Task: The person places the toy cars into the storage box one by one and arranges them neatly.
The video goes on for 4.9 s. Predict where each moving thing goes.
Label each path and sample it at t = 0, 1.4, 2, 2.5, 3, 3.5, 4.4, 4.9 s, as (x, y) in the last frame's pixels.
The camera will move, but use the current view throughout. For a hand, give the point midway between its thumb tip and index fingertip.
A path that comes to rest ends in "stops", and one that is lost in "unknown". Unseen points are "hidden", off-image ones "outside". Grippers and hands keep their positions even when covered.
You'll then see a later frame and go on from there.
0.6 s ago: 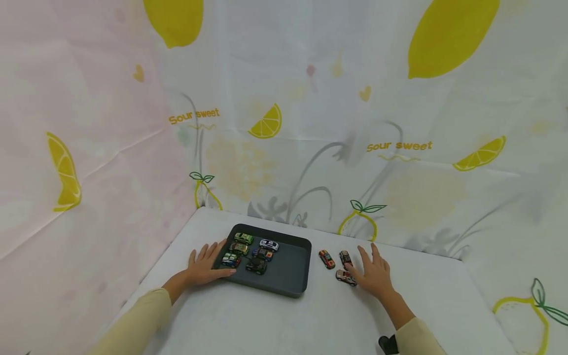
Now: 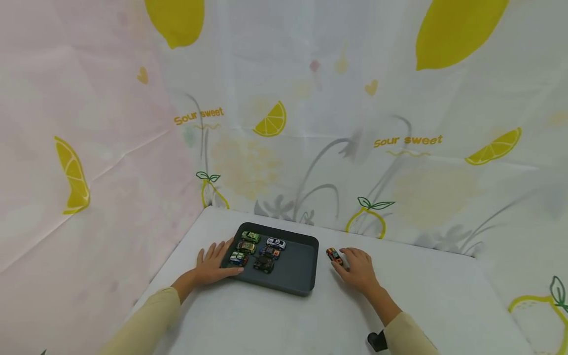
orange toy car: (335, 256) (333, 254) (331, 254) (331, 250) (331, 246) (319, 246) (295, 261) (293, 266)
right hand: (332, 259) (326, 257) (328, 258) (329, 253) (327, 249) (315, 248) (291, 266) (289, 269)

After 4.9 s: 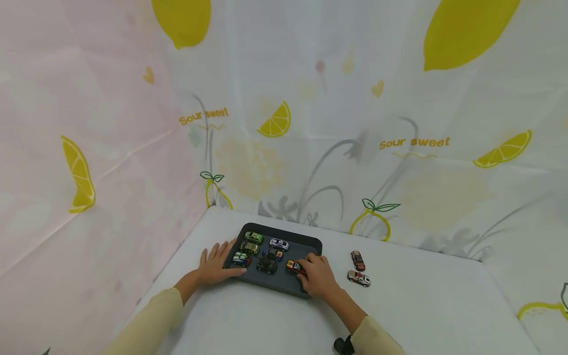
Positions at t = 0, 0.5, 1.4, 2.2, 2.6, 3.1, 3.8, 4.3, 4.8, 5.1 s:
right hand: (292, 270) (291, 274) (289, 275) (292, 275) (292, 275) (290, 273) (301, 254) (334, 255) (363, 255) (368, 250)

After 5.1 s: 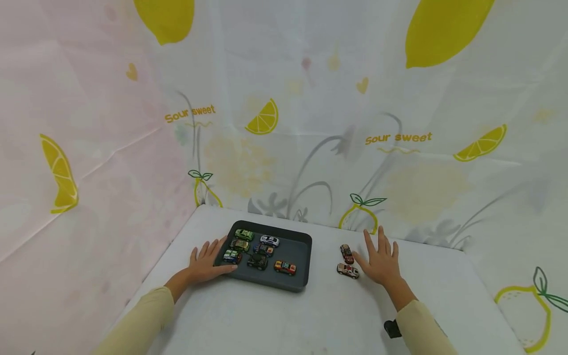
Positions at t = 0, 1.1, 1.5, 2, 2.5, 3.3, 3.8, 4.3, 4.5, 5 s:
red and black toy car: (347, 254) (352, 253) (358, 256) (362, 255) (364, 254) (360, 253) (355, 246) (335, 241) (327, 241) (316, 242)
right hand: (356, 243) (351, 257) (355, 257) (351, 258) (361, 255) (358, 256) (350, 249) (329, 243) (321, 244) (309, 245)

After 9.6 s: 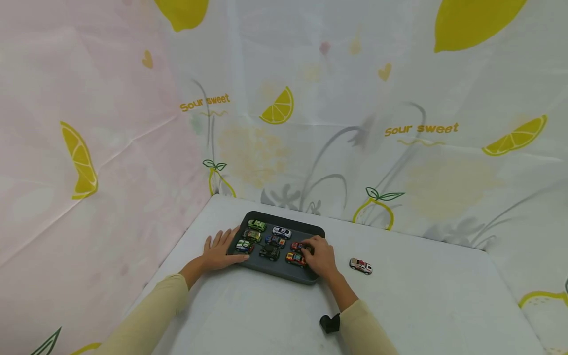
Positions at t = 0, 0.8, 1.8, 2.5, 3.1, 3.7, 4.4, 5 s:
right hand: (296, 247) (296, 248) (296, 248) (304, 235) (361, 239) (375, 252) (356, 261) (350, 266)

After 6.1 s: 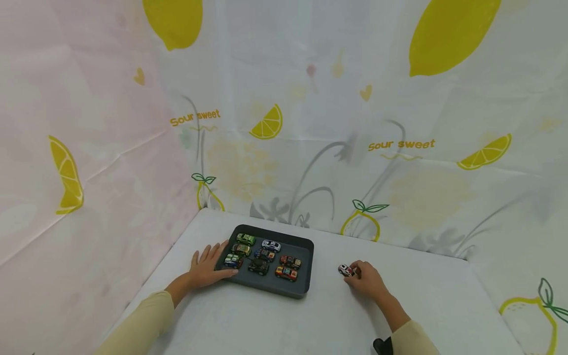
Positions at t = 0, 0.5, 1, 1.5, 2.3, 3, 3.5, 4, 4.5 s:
white and red toy car: (349, 270) (339, 260) (319, 239) (304, 242) (295, 247) stops
right hand: (343, 276) (334, 264) (313, 243) (296, 246) (289, 247) stops

